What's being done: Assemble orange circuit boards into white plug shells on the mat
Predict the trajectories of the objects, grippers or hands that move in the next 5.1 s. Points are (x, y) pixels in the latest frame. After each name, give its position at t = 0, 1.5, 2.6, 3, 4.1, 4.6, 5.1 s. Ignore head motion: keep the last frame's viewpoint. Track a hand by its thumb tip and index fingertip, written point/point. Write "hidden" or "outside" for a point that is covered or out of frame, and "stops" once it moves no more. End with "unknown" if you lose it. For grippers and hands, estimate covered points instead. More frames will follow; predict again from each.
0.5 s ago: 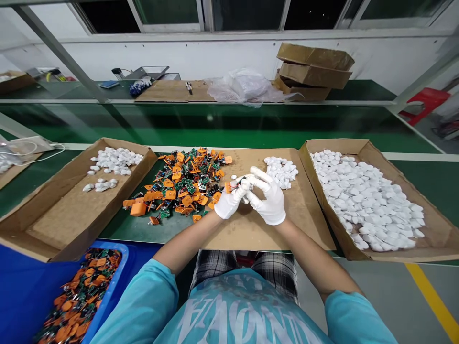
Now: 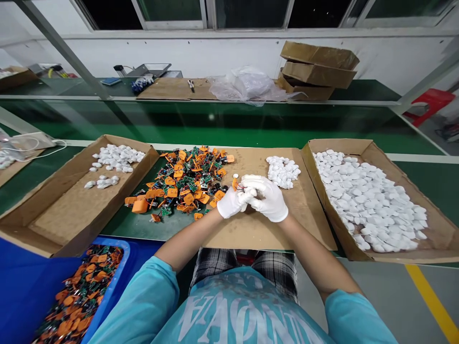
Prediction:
orange plug circuit board: (235, 183) (231, 187) (235, 133) (239, 142) (231, 143) stops
small white plug shell: (250, 192) (245, 184) (249, 139) (246, 146) (231, 150) stops
left hand: (257, 189)/(243, 199) (247, 175)/(248, 187) (227, 156)/(248, 169) (224, 155)/(242, 163) (251, 193)/(258, 178) (243, 181)/(248, 167) (215, 214)/(232, 205)
right hand: (244, 196)/(241, 184) (249, 188)/(249, 178) (253, 142)/(250, 135) (253, 150)/(249, 141) (293, 188)/(287, 181) (284, 189)/(284, 190) (290, 189)/(287, 182)

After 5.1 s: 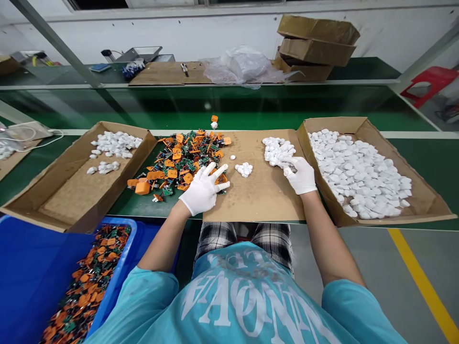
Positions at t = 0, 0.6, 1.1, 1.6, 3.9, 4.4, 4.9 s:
orange plug circuit board: (222, 179) (225, 175) (260, 171) (260, 173) (247, 169) (255, 167) (255, 165)
small white plug shell: hidden (289, 166) (272, 169) (269, 171) (255, 160) (253, 157) (254, 156)
left hand: (214, 192)/(230, 183) (238, 181)/(230, 174) (264, 172)/(255, 164) unknown
right hand: (286, 167)/(282, 161) (291, 162)/(292, 159) (276, 168)/(273, 165) (270, 169)/(272, 164) (251, 162)/(248, 161) (256, 160)/(253, 155) (254, 161)/(257, 158)

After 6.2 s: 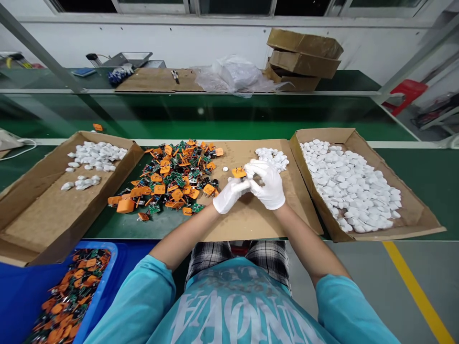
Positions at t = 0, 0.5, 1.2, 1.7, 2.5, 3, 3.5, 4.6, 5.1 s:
orange plug circuit board: (239, 172) (237, 171) (235, 168) (230, 167) (239, 166) (230, 175) (232, 170) (238, 171) (230, 179)
small white plug shell: (250, 173) (244, 177) (242, 178) (241, 179) (242, 178) (243, 177) hidden (244, 186) hidden
left hand: (250, 177)/(252, 179) (235, 163)/(247, 186) (245, 166)/(252, 183) (237, 167)/(241, 193) (241, 170)/(247, 189) (249, 179)/(250, 173) (245, 172)/(245, 196) (238, 173)/(246, 198) (246, 175)/(248, 169)
right hand: (247, 177)/(242, 168) (245, 175)/(242, 170) (245, 177)/(241, 170) (237, 181)/(239, 175) (237, 185)/(234, 173) (241, 183)/(240, 174) (237, 190)/(233, 174) (239, 184)/(239, 181) (242, 181)/(240, 175)

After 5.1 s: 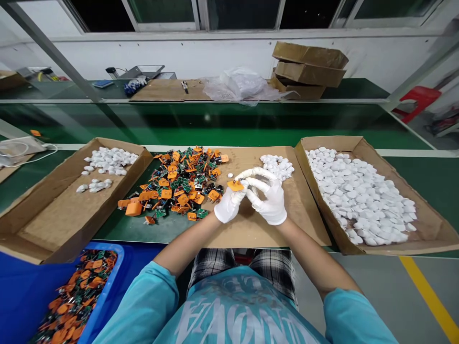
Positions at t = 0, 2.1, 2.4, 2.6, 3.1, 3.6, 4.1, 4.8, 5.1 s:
orange plug circuit board: (236, 185) (242, 175) (241, 177) (242, 175) (242, 175) (240, 177) (245, 181) (241, 189) (240, 187)
left hand: (251, 183)/(253, 176) (242, 170)/(255, 190) (245, 173)/(257, 194) (247, 171)/(253, 195) (253, 179)/(243, 198) (245, 180)/(246, 200) (251, 184)/(249, 197) (253, 188)/(255, 176) (253, 187)/(258, 184)
right hand: (248, 188)/(245, 182) (243, 188)/(242, 184) (241, 191)/(243, 182) (241, 191)/(242, 181) (243, 190)/(242, 180) (242, 196)/(244, 183) (248, 186)/(251, 189) (251, 188)/(244, 185) (253, 188)/(247, 181)

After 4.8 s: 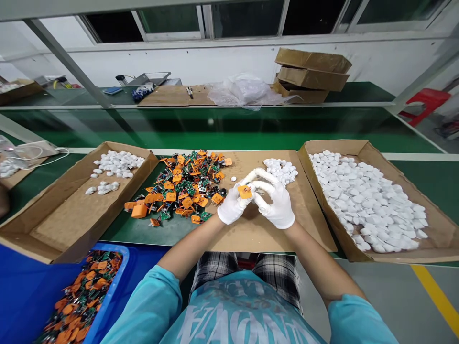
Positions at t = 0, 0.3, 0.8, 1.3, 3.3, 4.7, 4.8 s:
orange plug circuit board: (245, 192) (244, 190) (250, 180) (255, 186) (236, 183) (245, 181) (246, 184)
left hand: (257, 192)/(258, 180) (257, 190)/(262, 188) (247, 184)/(248, 208) (255, 188)/(254, 205) (253, 186)/(254, 196) unknown
right hand: (254, 191)/(248, 188) (256, 191)/(251, 184) (248, 200)/(248, 198) (255, 189)/(255, 191) (259, 188)/(254, 180) (251, 190)/(252, 189) (252, 186)/(250, 189)

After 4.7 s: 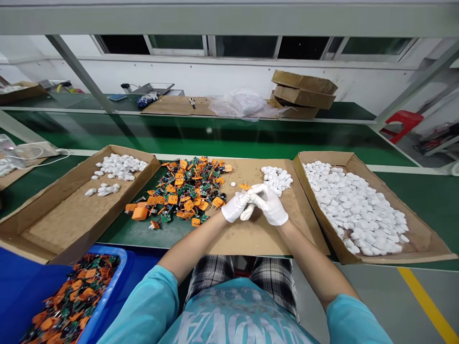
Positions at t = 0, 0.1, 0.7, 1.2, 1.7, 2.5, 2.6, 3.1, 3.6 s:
orange plug circuit board: (245, 186) (246, 189) (243, 185) (243, 186) (242, 186) (239, 187) (246, 187) (235, 159) (246, 151)
small white plug shell: hidden hidden hidden hidden (250, 198) (248, 195) (249, 196) (242, 169) (246, 157)
right hand: (251, 195)/(251, 194) (252, 191)/(249, 194) (245, 197)/(241, 189) (248, 194)/(246, 190) (246, 201)/(243, 190) (247, 198)/(243, 186) (246, 199)/(243, 188) (242, 170)/(239, 161) (245, 159)/(245, 154)

